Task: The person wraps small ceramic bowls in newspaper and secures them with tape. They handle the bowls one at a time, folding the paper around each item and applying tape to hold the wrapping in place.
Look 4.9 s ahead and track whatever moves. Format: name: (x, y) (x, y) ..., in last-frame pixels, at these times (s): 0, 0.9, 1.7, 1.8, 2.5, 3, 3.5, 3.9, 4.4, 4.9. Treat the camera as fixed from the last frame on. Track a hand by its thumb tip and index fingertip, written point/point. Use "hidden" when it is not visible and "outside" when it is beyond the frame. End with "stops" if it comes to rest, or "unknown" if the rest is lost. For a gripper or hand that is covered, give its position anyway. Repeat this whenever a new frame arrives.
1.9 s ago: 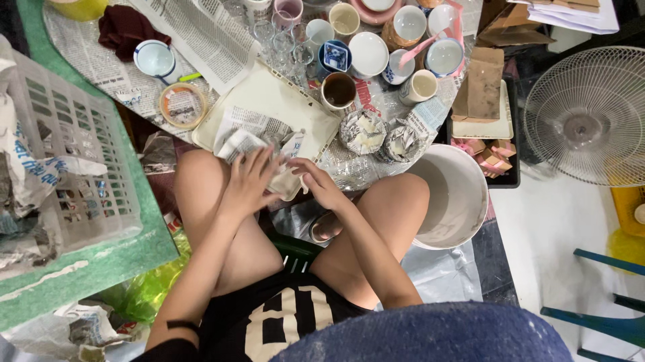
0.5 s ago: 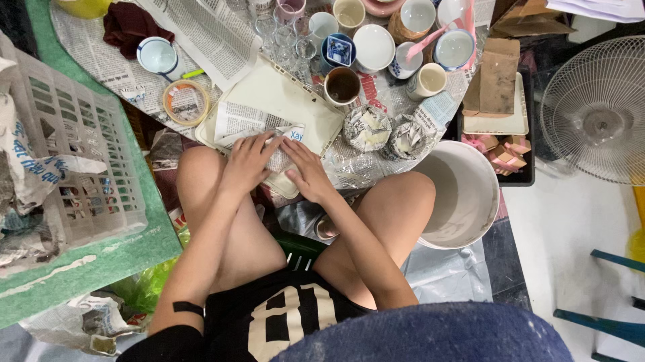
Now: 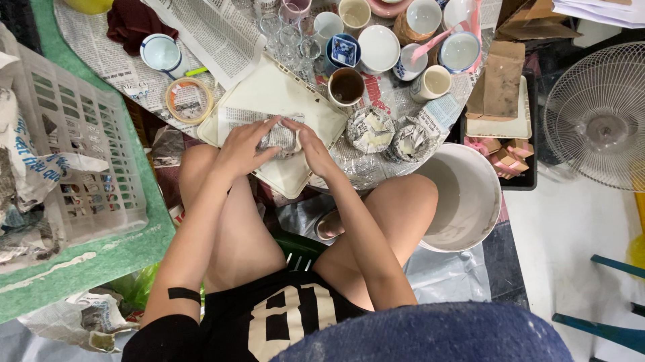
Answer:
small bowl wrapped in newspaper: (276, 138) (280, 150) (287, 151) (286, 151) (279, 152) (281, 152) (284, 153) (285, 155) (286, 154) (279, 162)
left hand: (277, 150)/(277, 115) (283, 155)/(286, 139) (294, 156)/(293, 153) (294, 156)/(293, 153) (294, 154)/(289, 150) (295, 159)/(296, 149) (293, 155)/(297, 149) (291, 155)/(296, 148) (291, 155)/(296, 149) (256, 165)/(244, 145)
right hand: (303, 129)/(283, 122) (318, 137)/(288, 137) (315, 147)/(323, 145) (313, 145)/(318, 143) (298, 151)/(306, 148) (296, 166)/(306, 155) (304, 169)/(308, 163) (302, 186)/(304, 175) (281, 191)/(294, 157) (281, 188)/(292, 158)

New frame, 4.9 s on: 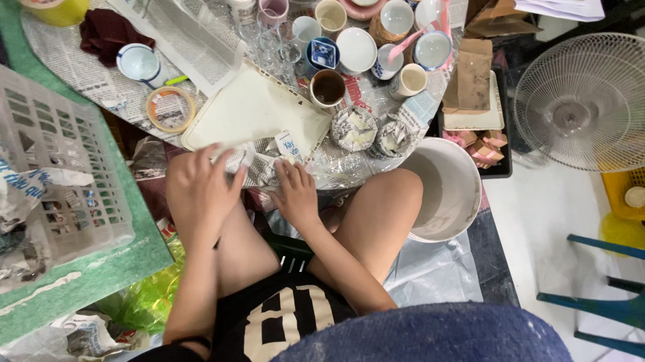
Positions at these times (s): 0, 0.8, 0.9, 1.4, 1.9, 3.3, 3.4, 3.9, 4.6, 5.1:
small bowl wrapped in newspaper: (267, 168) (269, 173) (269, 172) (269, 167) (270, 170) (273, 195) stops
roll of beige masking tape: (170, 110) (170, 110) (170, 110) (170, 110) (170, 110) (189, 120) (187, 119) (243, 176) (282, 217) (297, 230)
left hand: (245, 172)/(231, 152) (270, 173)/(262, 150) (273, 171)/(263, 148) (273, 182)/(279, 165) (285, 183)/(284, 166) (210, 131)/(197, 116) (210, 134)/(199, 124) (253, 194)/(247, 187) (291, 224)/(273, 218) (282, 234)/(282, 232)
right hand: (270, 193)/(280, 163) (274, 180)/(277, 158) (275, 176)/(277, 158) (282, 177)/(280, 167) (289, 194)/(283, 164) (316, 182)/(321, 162) (317, 182)/(322, 164) (300, 189)/(298, 172) (312, 200)/(320, 187) (360, 183)/(376, 171)

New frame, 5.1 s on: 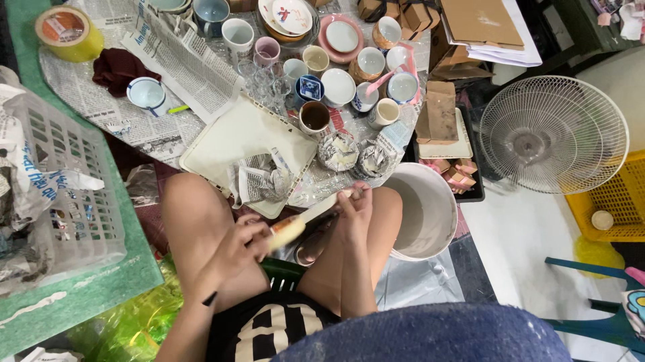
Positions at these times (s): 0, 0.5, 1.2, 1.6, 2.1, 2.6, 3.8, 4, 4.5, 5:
small bowl wrapped in newspaper: (261, 181) (261, 181) (261, 181) (261, 181) (261, 181) (261, 181) (252, 175) (255, 172) (264, 170) (267, 168)
roll of beige masking tape: (283, 233) (281, 259) (272, 252) (268, 248) (247, 227) (199, 131) (191, 130) stops
strip of masking tape: (321, 207) (298, 237) (287, 242) (281, 244) (313, 223) (341, 203) (297, 196) (295, 194) (291, 187) (302, 184)
left hand: (269, 239)/(269, 239) (287, 255)/(293, 256) (284, 254)/(284, 243) (280, 251)/(284, 242) (246, 219)/(242, 215) (220, 132)/(222, 124) (259, 192)/(254, 171) (264, 184)/(261, 168) (271, 193)/(272, 175) (276, 196)/(278, 171)
right hand: (342, 193)/(356, 183) (304, 229)/(305, 208) (282, 248)/(280, 236) (289, 247)/(290, 240) (277, 239)/(279, 237) (347, 202)/(343, 202) (286, 197)/(284, 173) (283, 195)/(284, 173) (279, 190)/(282, 175) (293, 185)/(297, 172)

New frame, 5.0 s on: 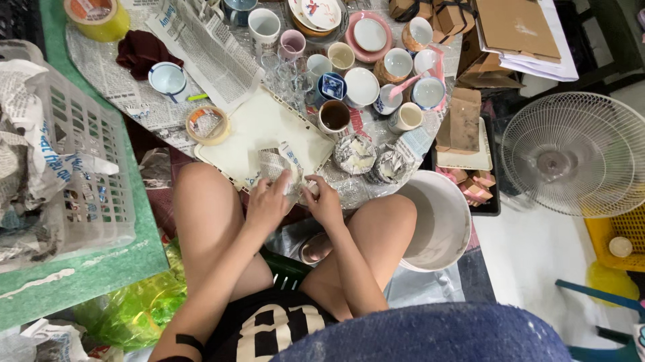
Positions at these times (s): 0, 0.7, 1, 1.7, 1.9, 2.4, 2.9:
strip of masking tape: (311, 187) (320, 191) (317, 188) (288, 179) (288, 177) (287, 178) (289, 186)
left hand: (284, 197)/(288, 172) (285, 186)/(272, 161) (285, 185)/(278, 183) (277, 185)/(279, 176) stops
right hand: (302, 187)/(307, 174) (314, 191)/(323, 177) (313, 188)/(319, 177) (286, 189)/(305, 170) (282, 187)/(301, 170) (283, 186)/(304, 172) (294, 191)/(309, 177)

